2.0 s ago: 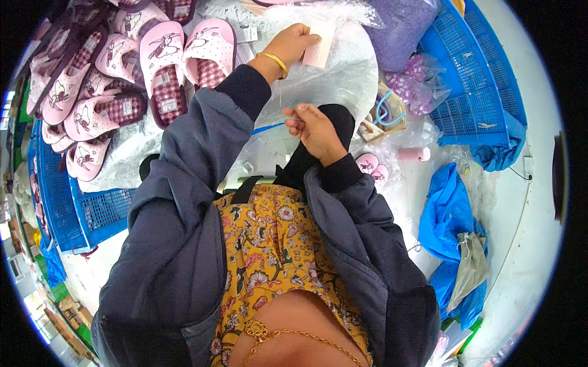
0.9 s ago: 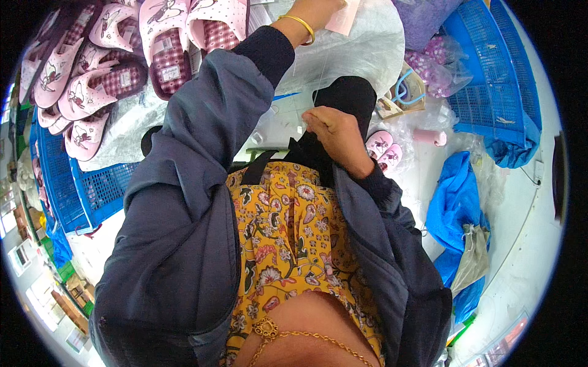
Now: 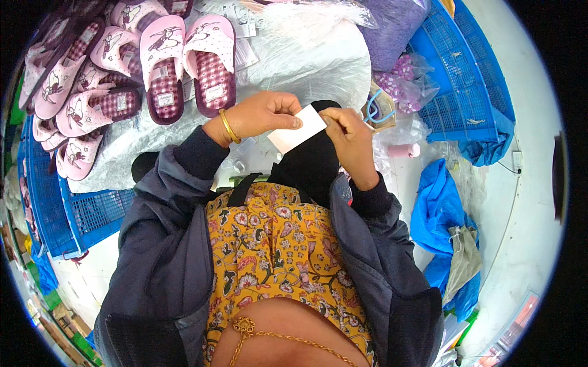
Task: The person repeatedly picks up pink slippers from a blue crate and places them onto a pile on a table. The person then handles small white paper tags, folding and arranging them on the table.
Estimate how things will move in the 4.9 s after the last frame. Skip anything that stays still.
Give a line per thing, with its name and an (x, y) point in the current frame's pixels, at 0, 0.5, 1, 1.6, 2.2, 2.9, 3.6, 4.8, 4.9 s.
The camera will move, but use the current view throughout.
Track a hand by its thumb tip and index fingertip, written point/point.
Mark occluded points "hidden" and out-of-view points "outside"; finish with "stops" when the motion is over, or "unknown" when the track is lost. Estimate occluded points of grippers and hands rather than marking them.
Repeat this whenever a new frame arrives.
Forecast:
pale pink paper tag: (298, 129) (286, 90) (287, 85) (281, 141) hidden hidden hidden hidden hidden
clear plastic tag string: (302, 141) (324, 113) (290, 142) (292, 157) (294, 133) (300, 131) (294, 132) (314, 126) (302, 126)
pair of pink slippers with plaid insoles: (188, 67) (188, 67) (188, 67) (188, 67) (188, 67) (189, 64) (194, 62) (275, 13) (275, 13)
left hand: (302, 124)/(300, 124) (276, 88)/(276, 89) (274, 86)/(272, 89) (280, 132)/(285, 137) (285, 128)/(278, 124) (195, 57)/(202, 28) (192, 55)/(187, 34) (255, 67)/(270, 26) (181, 294)/(244, 266)
right hand: (326, 123)/(326, 118) (341, 105)/(337, 97) (298, 116)/(299, 108) (296, 141)/(301, 139) (296, 132)/(297, 124) (307, 118)/(305, 116) (298, 118)/(297, 117) (323, 113)/(322, 113) (318, 112)/(317, 112)

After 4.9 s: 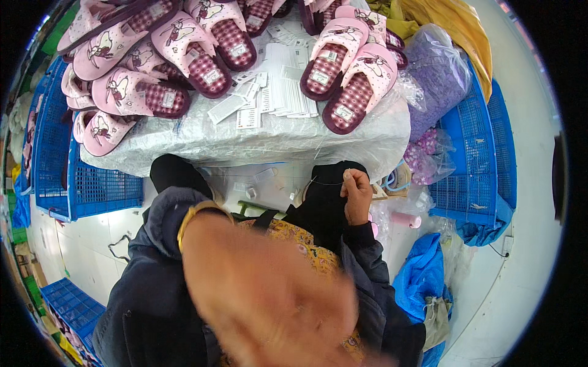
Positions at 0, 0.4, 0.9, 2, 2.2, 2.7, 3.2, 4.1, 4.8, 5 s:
clear plastic tag string: (331, 183) (331, 184) (329, 182) hidden hidden hidden hidden (274, 189) (273, 188) (265, 193)
folded white printed label: (250, 114) (250, 114) (236, 123) (240, 188) (240, 202) (248, 200) (249, 191) (243, 186) (254, 189) (251, 195)
left hand: (277, 348)/(335, 332) (256, 136)/(252, 120) (248, 148)/(253, 139) (256, 183)/(262, 170) (262, 188)/(267, 172) (261, 177)/(263, 172) (260, 172)/(259, 170) (255, 182)/(255, 178) (259, 190)/(258, 185) (259, 185)/(262, 185)
right hand: (350, 176)/(348, 175) (348, 175)/(348, 173) (346, 173)/(346, 172) (271, 178)/(271, 172) (271, 181)/(273, 174) (278, 175)/(282, 170) (273, 180)/(281, 164) (274, 182)/(276, 168) (272, 185)/(274, 175) (269, 192)/(270, 186)

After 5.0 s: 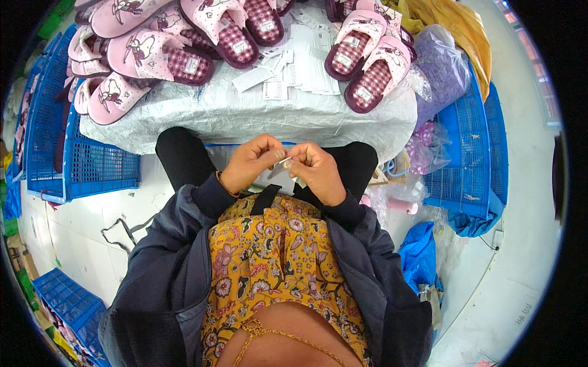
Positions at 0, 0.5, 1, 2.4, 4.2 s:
clear plastic tag string: (285, 165) (289, 155) (293, 146) (290, 128) (300, 146)
folded white printed label: (282, 161) (287, 158) (305, 174) (293, 157) hidden
long white paper tag: (252, 79) (252, 79) (259, 76) (270, 124) hidden
left hand: (280, 156)/(282, 157) (284, 153)/(281, 155) (258, 88)/(252, 73) (267, 136)/(261, 118) (283, 61)/(281, 51)
right hand: (290, 163)/(290, 158) (291, 164)/(294, 159) (303, 153)/(302, 148) (292, 131)/(290, 119) (307, 152)/(307, 148)

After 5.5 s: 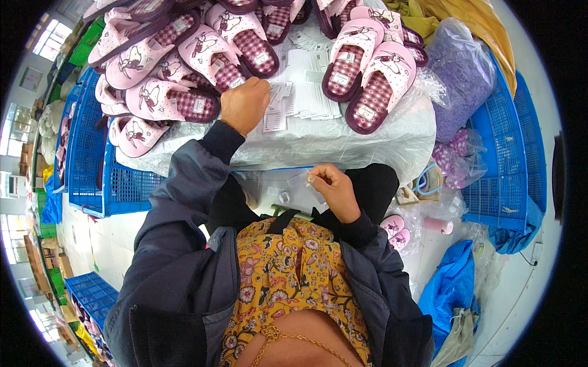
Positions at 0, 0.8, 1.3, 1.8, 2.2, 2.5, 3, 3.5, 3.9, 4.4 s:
clear plastic tag string: (306, 177) (298, 173) (296, 175) (294, 175) (293, 175) (292, 175) hidden hidden hidden (317, 158)
folded white printed label: hidden (311, 199) (305, 197) (304, 197) (303, 197) (302, 196) (301, 178) (296, 189) hidden hidden
long white paper tag: hidden hidden (288, 190) (285, 190) (284, 190) (283, 190) (291, 175) hidden hidden hidden
small white paper tag: hidden hidden (264, 104) (261, 104) (255, 102) (242, 95) (282, 142) (288, 163) (285, 170) (316, 183)
left hand: (266, 92)/(263, 92) (260, 108)/(261, 103) (254, 110)/(255, 103) (254, 110)/(251, 106) (250, 105)/(247, 100) (232, 95)/(236, 93) (271, 135)/(277, 134) (283, 155)/(291, 151) (286, 160)/(287, 159) (315, 134)/(321, 127)
right hand: (311, 179)/(312, 177) (306, 180)/(307, 179) (303, 181)/(304, 178) (302, 182)/(303, 180) (301, 181)/(302, 180) (301, 180)/(301, 179) (296, 151)/(298, 147) (295, 161)/(295, 150) (298, 171)/(299, 162) (318, 166)/(319, 162)

